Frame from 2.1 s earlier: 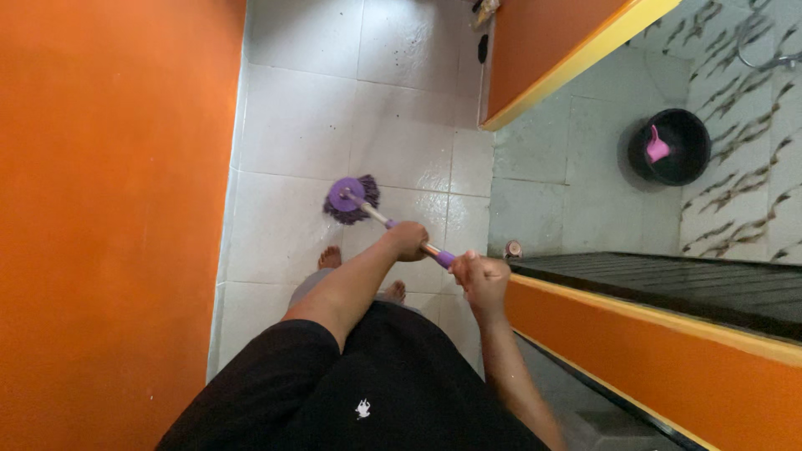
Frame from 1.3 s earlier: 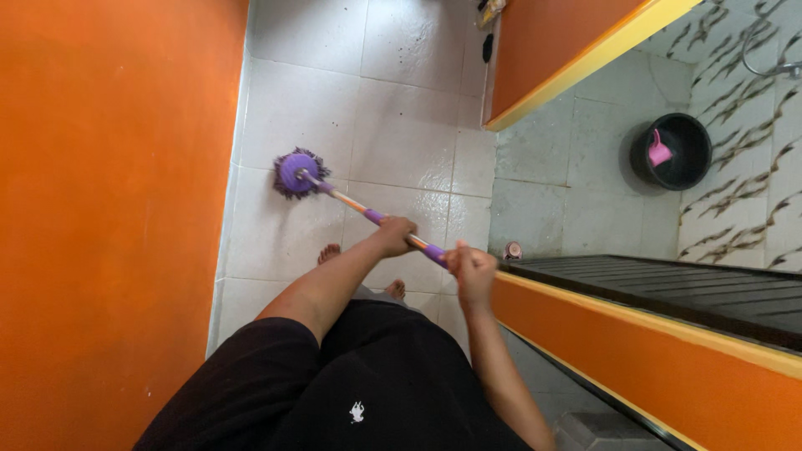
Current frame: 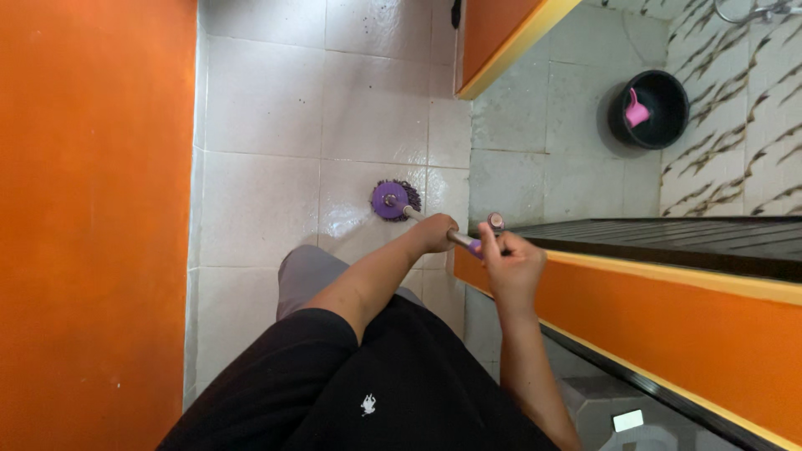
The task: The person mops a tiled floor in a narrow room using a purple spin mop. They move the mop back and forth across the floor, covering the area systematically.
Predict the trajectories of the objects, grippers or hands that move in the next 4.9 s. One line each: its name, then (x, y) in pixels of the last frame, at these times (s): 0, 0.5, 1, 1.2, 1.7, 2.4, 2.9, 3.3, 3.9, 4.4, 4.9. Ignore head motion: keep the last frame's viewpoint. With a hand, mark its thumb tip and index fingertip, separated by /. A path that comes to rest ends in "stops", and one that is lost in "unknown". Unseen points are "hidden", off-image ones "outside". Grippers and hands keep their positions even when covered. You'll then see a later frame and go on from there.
purple spin mop: (403, 208) (317, 206) (207, 189) (206, 190) (327, 223) (410, 258) (274, 257) (217, 254) (263, 271) (399, 305) (377, 312)
left hand: (453, 245)/(449, 242) (407, 241)/(400, 238) (314, 234)/(310, 231) (310, 234)/(309, 230) (406, 260)/(396, 259) (444, 286)/(436, 281) (369, 282)/(362, 278) (325, 280)/(317, 271) (367, 301)/(363, 292) (447, 326)/(440, 324) (428, 333)/(420, 327)
right hand: (482, 227)/(486, 256) (451, 211)/(448, 241) (346, 237)/(348, 259) (344, 247)/(345, 273) (419, 296)/(420, 311) (461, 317)/(462, 339) (417, 288)/(409, 320) (354, 306)/(340, 328) (386, 353)/(383, 377) (428, 403)/(442, 419) (438, 411)/(434, 429)

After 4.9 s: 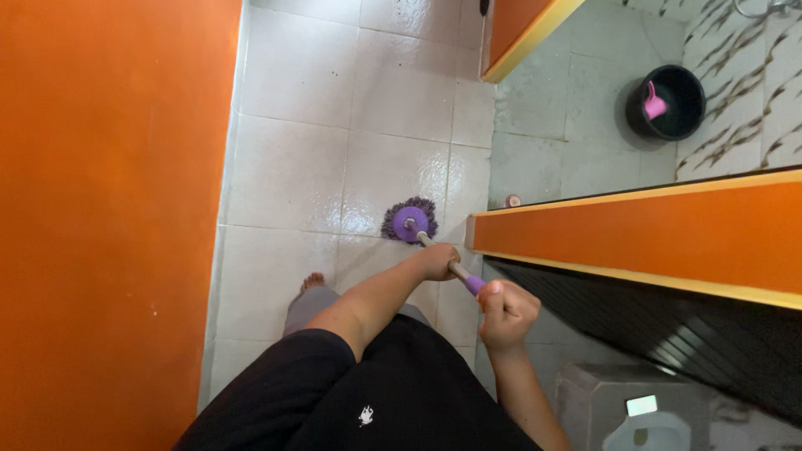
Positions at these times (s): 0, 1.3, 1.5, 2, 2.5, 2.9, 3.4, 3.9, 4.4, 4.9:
purple spin mop: (419, 232) (304, 245) (357, 260) (427, 290) (345, 291) (253, 282) (282, 304) (421, 364) (382, 380) (222, 364)
left hand: (457, 275)/(449, 270) (388, 277)/(388, 271) (422, 298)/(422, 291) (457, 321)/(443, 320) (394, 330)/(392, 324) (328, 321)/(328, 316) (361, 328)/(363, 325) (454, 384)/(452, 378) (417, 392)/(412, 385) (315, 380)/(312, 373)
right hand: (495, 277)/(486, 304) (439, 321)/(428, 346) (455, 355)/(452, 377) (432, 391)/(447, 411) (421, 391)/(418, 415) (354, 376)/(346, 396) (392, 417)/(395, 437) outside outside outside

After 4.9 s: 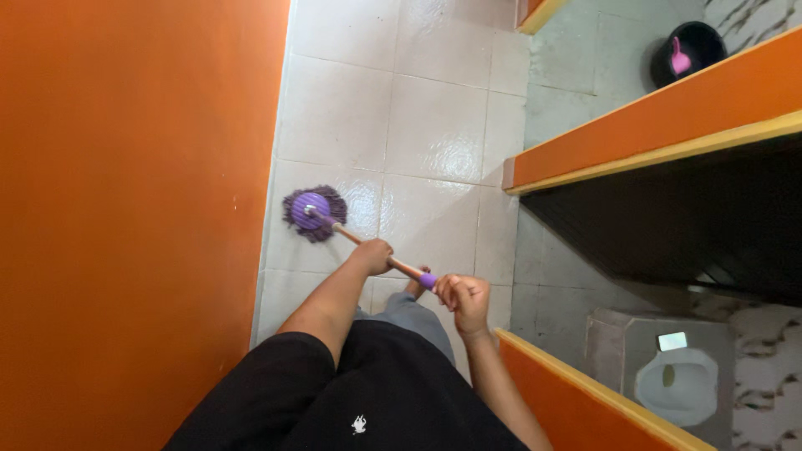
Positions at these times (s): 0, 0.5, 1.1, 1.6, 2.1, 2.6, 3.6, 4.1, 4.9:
purple spin mop: (326, 220) (320, 220) (444, 278) (497, 320) (411, 306) (336, 294) (353, 272) (340, 307) (315, 349)
left hand: (393, 265)/(388, 260) (393, 254)/(395, 242) (468, 314)/(469, 306) (492, 349)/(487, 342) (436, 339)/(432, 332) (385, 329)/(379, 324) (404, 327)/(401, 324) (386, 348)/(384, 344) (368, 370)/(366, 354)
right hand: (456, 275)/(457, 305) (457, 279)/(454, 304) (487, 371)/(502, 378) (489, 407)/(511, 418) (488, 396)/(490, 422) (435, 383)/(427, 414) (461, 365)/(456, 395) (426, 417)/(414, 443) outside

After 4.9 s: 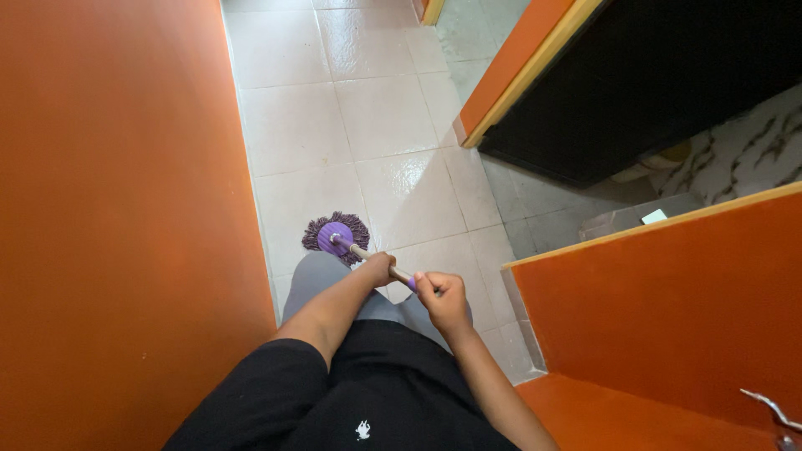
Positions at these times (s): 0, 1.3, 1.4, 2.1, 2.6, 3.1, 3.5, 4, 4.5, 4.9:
purple spin mop: (347, 244) (304, 208) (308, 211) (402, 270) (372, 235) (355, 206) (404, 264) (397, 252) (377, 229) (382, 234)
left hand: (401, 282)/(395, 270) (359, 267)/(360, 256) (368, 266)/(369, 257) (448, 335)/(443, 330) (412, 311)/(413, 304) (402, 284)/(401, 272) (455, 333)/(448, 325) (449, 315)/(444, 310) (435, 279)/(429, 276) (432, 280)/(427, 276)
right hand: (419, 275)/(428, 301) (372, 274)/(386, 293) (381, 272)/(395, 292) (484, 328)/(482, 357) (450, 316)/(447, 340) (418, 290)/(424, 310) (489, 320)/(487, 351) (494, 299)/(488, 331) (475, 257)/(470, 287) (467, 265)/(462, 292)

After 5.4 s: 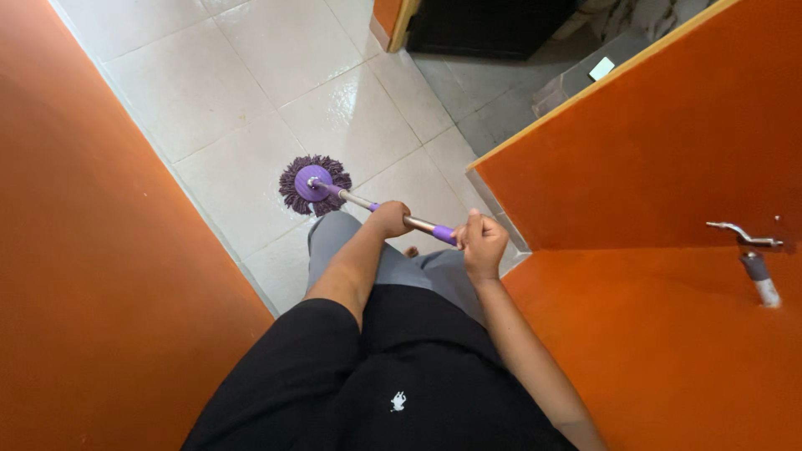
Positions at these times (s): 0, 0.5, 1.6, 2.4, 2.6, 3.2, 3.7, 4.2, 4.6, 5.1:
purple spin mop: (331, 189) (269, 195) (402, 218) (318, 135) (317, 133) (399, 201) (420, 224) (375, 185) (345, 149) (390, 186)
left hand: (412, 228)/(405, 224) (360, 222)/(356, 214) (459, 265)/(452, 259) (361, 189)/(361, 180) (370, 195)/(367, 188) (476, 272)/(473, 263) (465, 269)/(462, 266) (419, 240)/(416, 233) (389, 230)/(390, 210) (456, 249)/(462, 234)
right hand: (476, 210)/(469, 239) (407, 206)/(407, 231) (533, 245)/(526, 279) (375, 190)/(380, 188) (389, 212)/(382, 206) (513, 274)/(506, 270) (503, 276)/(499, 273) (450, 259)/(447, 255) (411, 249)/(408, 248) (489, 256)/(489, 257)

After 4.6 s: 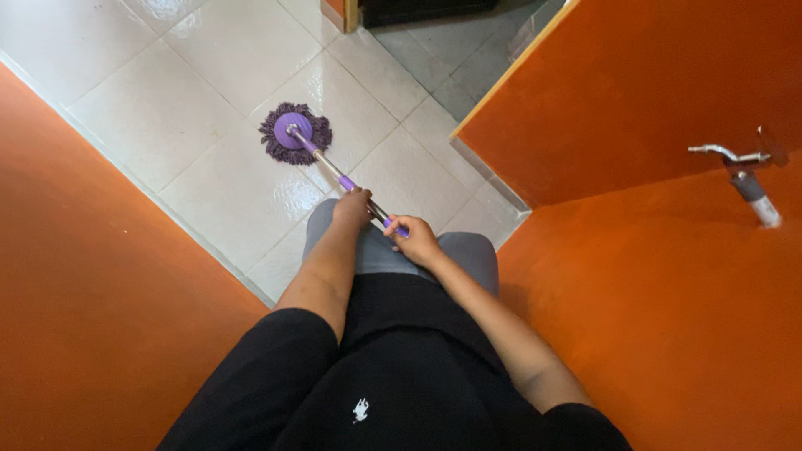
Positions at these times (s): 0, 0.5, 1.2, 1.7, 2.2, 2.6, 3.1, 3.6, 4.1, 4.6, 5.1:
purple spin mop: (307, 144) (356, 174) (401, 201) (360, 172) (329, 137) (323, 137) (435, 193) (431, 186) (414, 171) (366, 131) (365, 115)
left hand: (373, 217)/(371, 197) (440, 225)/(444, 208) (457, 238)/(454, 234) (423, 216)/(418, 211) (379, 196)/(377, 177) (389, 208)/(389, 188) (493, 250)/(498, 243) (484, 244)/(481, 242) (477, 231)/(474, 229) (413, 215)/(412, 208) (416, 196)/(417, 187)
right hand: (392, 233)/(390, 233) (465, 228)/(466, 230) (518, 216)/(515, 210) (470, 209)/(470, 208) (401, 204)/(401, 199) (420, 235)/(410, 224) (541, 259)/(534, 252) (538, 239)/(535, 236) (541, 215)/(540, 211) (449, 219)/(450, 215) (452, 201)/(451, 199)

